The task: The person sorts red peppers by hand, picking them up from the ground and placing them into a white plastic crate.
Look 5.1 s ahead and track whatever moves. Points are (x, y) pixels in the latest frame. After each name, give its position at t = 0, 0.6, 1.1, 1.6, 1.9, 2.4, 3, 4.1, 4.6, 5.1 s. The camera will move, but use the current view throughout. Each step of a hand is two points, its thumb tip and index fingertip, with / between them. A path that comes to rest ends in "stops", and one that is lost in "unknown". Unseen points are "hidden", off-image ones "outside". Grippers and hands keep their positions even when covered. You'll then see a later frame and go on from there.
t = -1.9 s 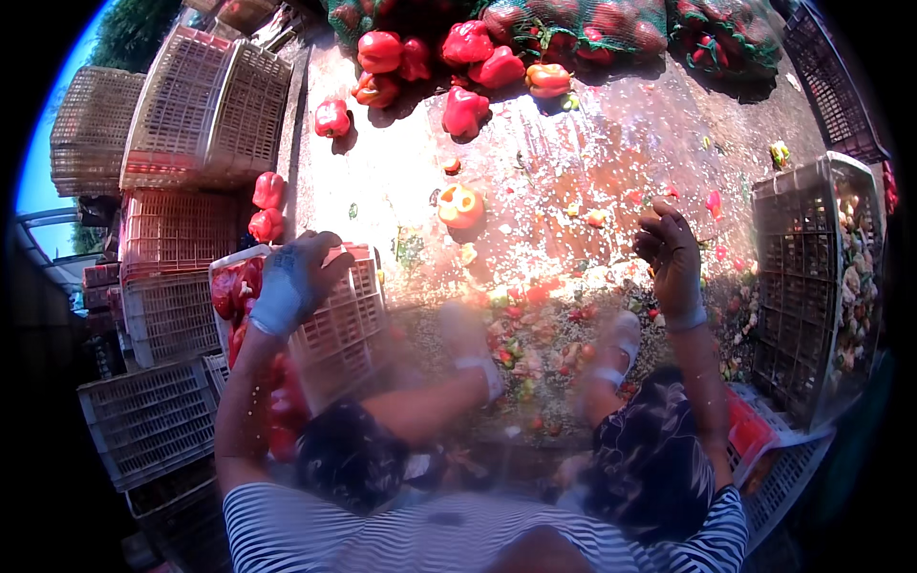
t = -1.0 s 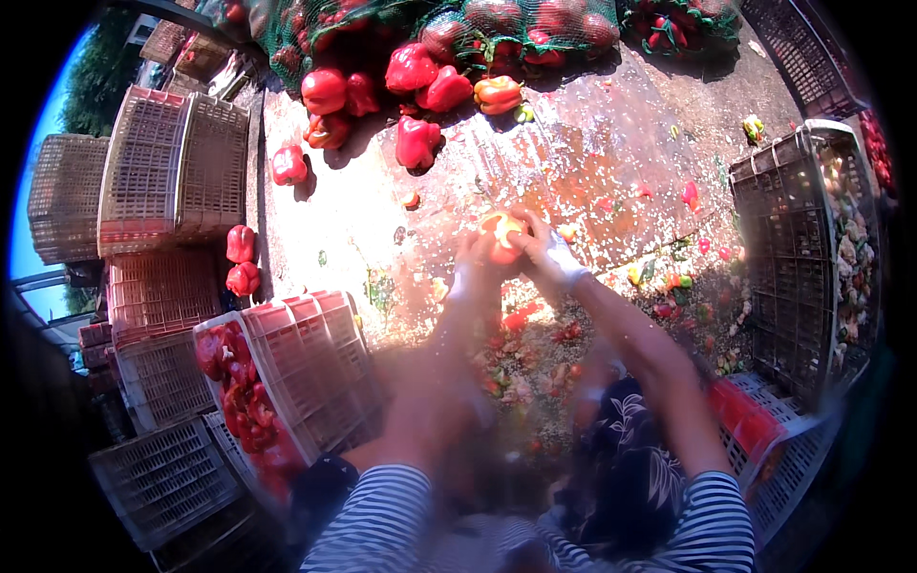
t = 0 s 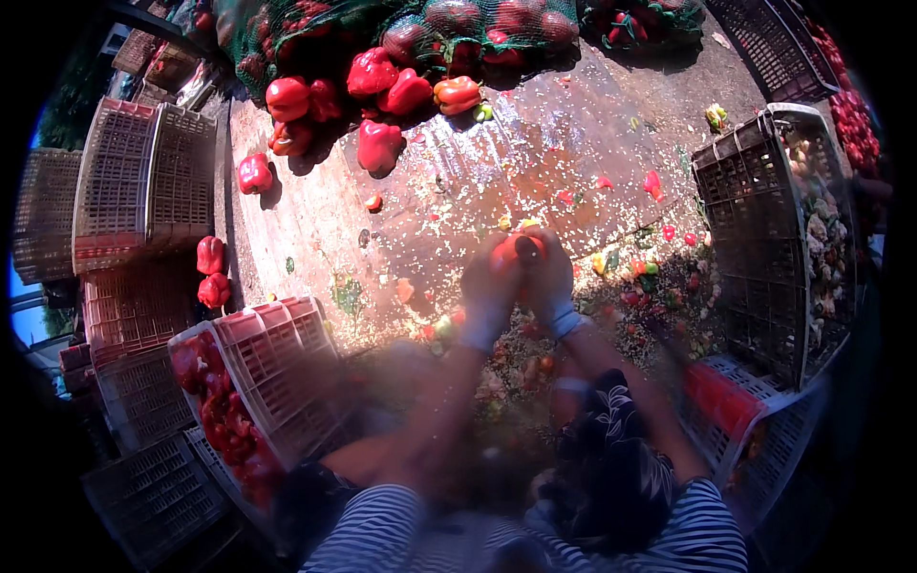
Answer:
orange-red bell pepper: (519, 255) (521, 273) (502, 310) (505, 291) (423, 303) (219, 457) hidden hidden hidden hidden
left hand: (528, 256)/(508, 240) (524, 282)/(520, 255) (506, 315)/(522, 279) (503, 271)/(510, 240) (435, 274)/(452, 234) (234, 441)/(209, 430) (217, 516)/(225, 483) (249, 501)/(251, 498) (250, 508)/(247, 499) (268, 490)/(264, 476)
right hand: (518, 243)/(525, 235) (549, 241)/(514, 261) (558, 254)/(567, 232) (587, 219)/(547, 240) (581, 223)/(547, 247) (371, 301)/(390, 273) (178, 504)/(198, 488) (240, 500)/(236, 484) (237, 498)/(236, 488) (248, 509)/(248, 505)

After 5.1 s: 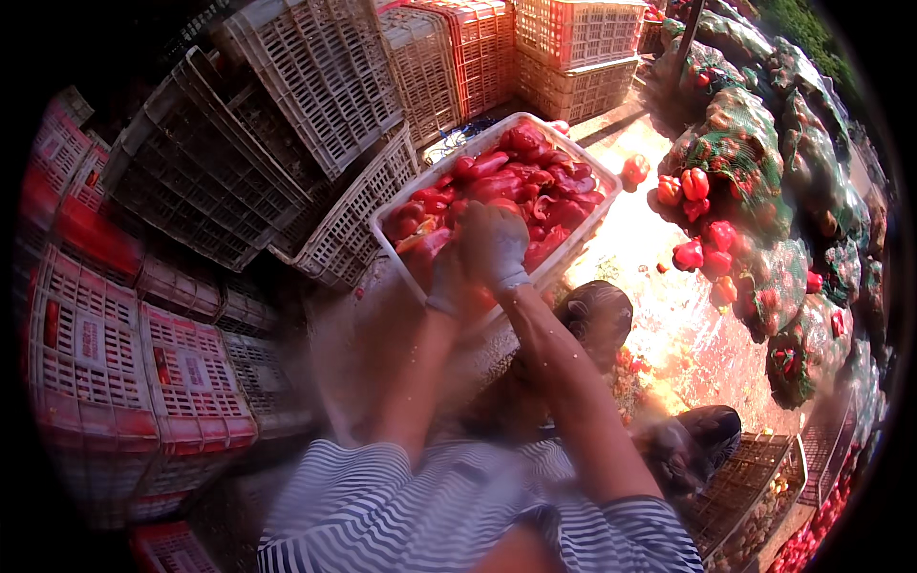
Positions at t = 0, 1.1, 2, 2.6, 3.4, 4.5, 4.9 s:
red bell pepper: (689, 255) (689, 255) (689, 255) (689, 255) (689, 255) (662, 264) (640, 265)
left hand: (473, 240)/(480, 234) (446, 242)/(451, 241) (822, 358)/(846, 338) (822, 353)/(828, 338) (649, 277)/(643, 272) (658, 255)/(674, 262) (639, 260)/(651, 267)
right hand: (461, 221)/(473, 222) (468, 221)/(477, 209) (569, 250)/(551, 250) (667, 241)/(651, 219) (672, 281)/(691, 285) (646, 289)/(660, 270) (643, 273)/(651, 262)

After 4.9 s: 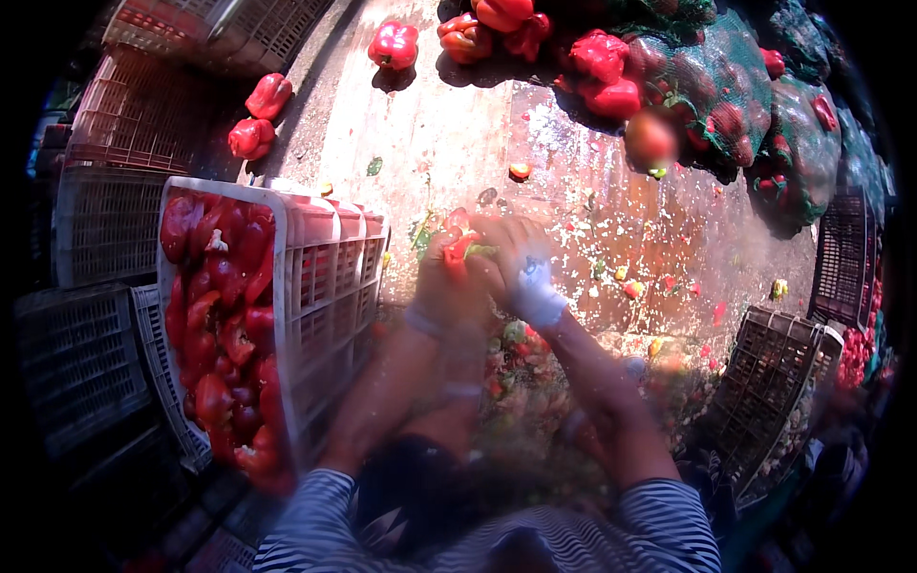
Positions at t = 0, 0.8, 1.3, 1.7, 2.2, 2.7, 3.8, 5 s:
red bell pepper: (461, 246) (154, 389) (194, 371) hidden hidden hidden hidden hidden
left hand: (455, 237)/(488, 225) (201, 404)/(106, 361) (212, 377)/(168, 336) (165, 449)/(167, 403) (171, 424)/(189, 405) (169, 424)/(182, 420) (193, 483)/(193, 448) (193, 437)/(182, 406)
right hand: (476, 255)/(483, 217) (630, 308)/(606, 299) (323, 443)/(328, 390) (193, 452)/(159, 424) (208, 451)/(177, 407) (210, 462)/(174, 416) (175, 460)/(180, 451) (209, 414)/(209, 381)

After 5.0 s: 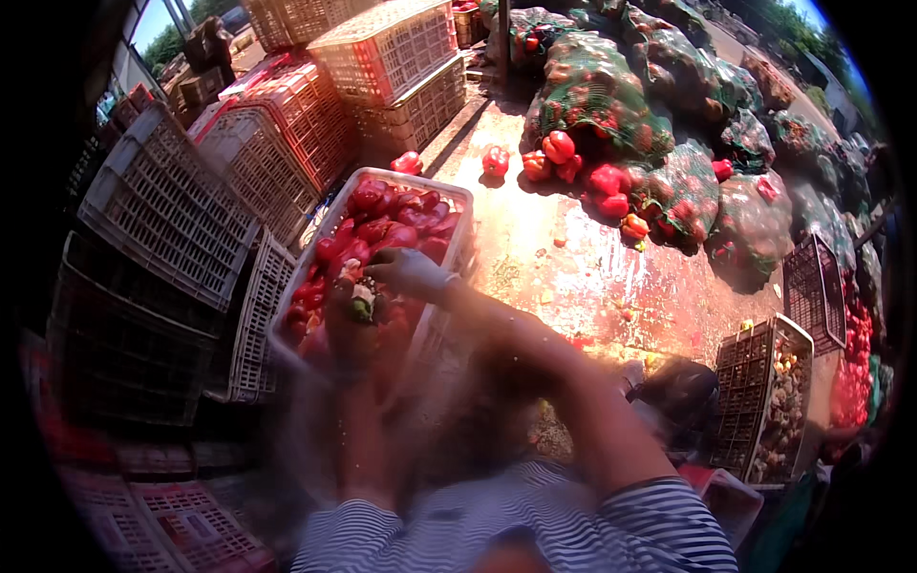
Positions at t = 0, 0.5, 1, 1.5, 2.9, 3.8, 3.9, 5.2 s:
red bell pepper with green stem: (606, 179) (606, 179) (606, 179) (606, 179) (560, 247) (531, 297) stops
left hand: (354, 282)/(352, 266) (849, 382)/(856, 332) (683, 200)/(680, 187) (532, 248)/(536, 248) (527, 282)/(519, 280) (529, 298)/(525, 288) (529, 298)/(526, 289) (527, 303)/(529, 296)
right hand: (371, 279)/(371, 270) (457, 218)/(458, 215) (538, 216)/(536, 217) (564, 296)/(570, 287) (568, 250)/(571, 241) (537, 295)/(546, 283) (538, 293)/(546, 283) (529, 302)/(534, 289)

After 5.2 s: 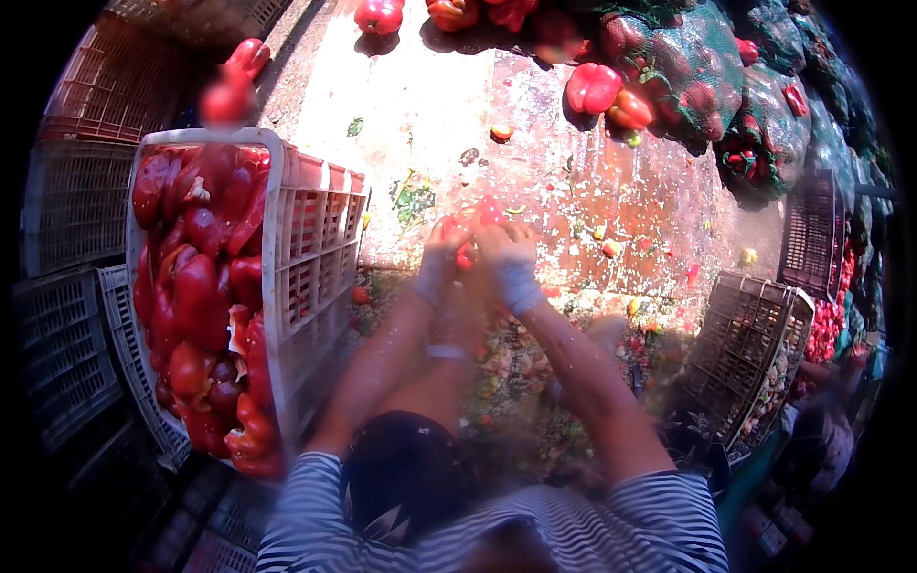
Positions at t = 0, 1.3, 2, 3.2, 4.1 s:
red bell pepper with green stem: (473, 233) (557, 359) (777, 478) (165, 425) hidden
left hand: (466, 240)/(469, 224) (500, 251)/(502, 210) (681, 307)/(761, 300) (199, 378)/(163, 335) (583, 430)/(590, 418)
right hand: (468, 248)/(475, 225) (589, 280)/(575, 268) (703, 273)/(689, 244) (594, 309)/(571, 303) (617, 413)/(585, 416)

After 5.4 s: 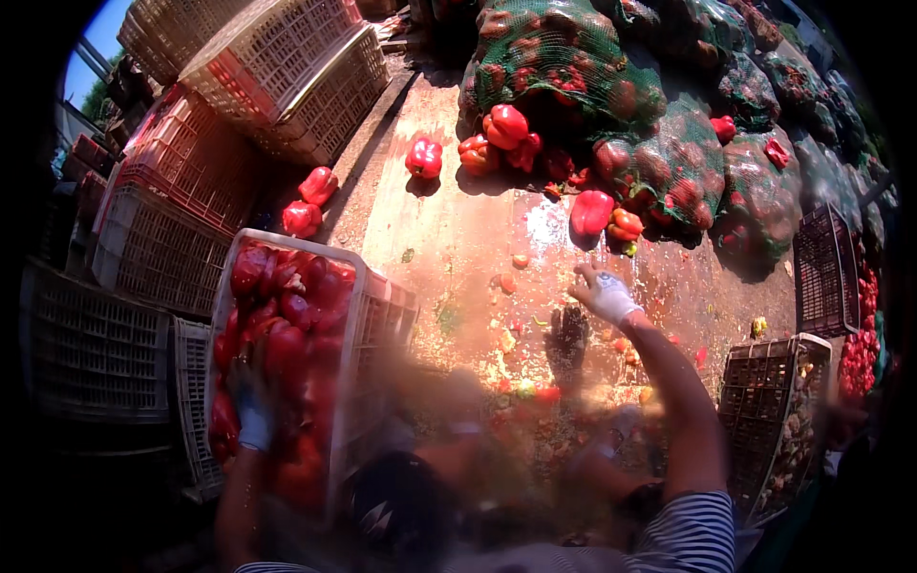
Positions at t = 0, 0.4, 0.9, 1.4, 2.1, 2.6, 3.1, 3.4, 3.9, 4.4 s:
red bell pepper: (424, 159) (424, 159) (421, 153) (463, 205) (469, 248) stops
red bell pepper: (301, 218) (301, 218) (301, 218) (301, 218) (306, 219) (384, 203) (471, 186) stops
red bell pepper: (318, 186) (318, 186) (318, 186) (318, 186) (318, 186) (318, 186) (326, 195) (335, 215) (343, 230) (408, 251)
left hand: (276, 368)/(256, 337) (302, 396)/(258, 354) (305, 398)/(267, 361) (284, 229)/(270, 201) (309, 236)/(296, 208) (367, 215)/(364, 203) (335, 177)/(328, 183) (342, 203)/(329, 204) (357, 238)/(341, 219) (406, 187)/(390, 185)
right hand: (572, 290)/(580, 270) (455, 216)/(462, 190) (412, 169)/(415, 144) (489, 244)/(479, 218) (504, 277)/(502, 254) (504, 275)/(503, 254) (503, 276)/(503, 254) (501, 274)/(501, 253) (498, 271)/(498, 252) (497, 267)/(498, 250)

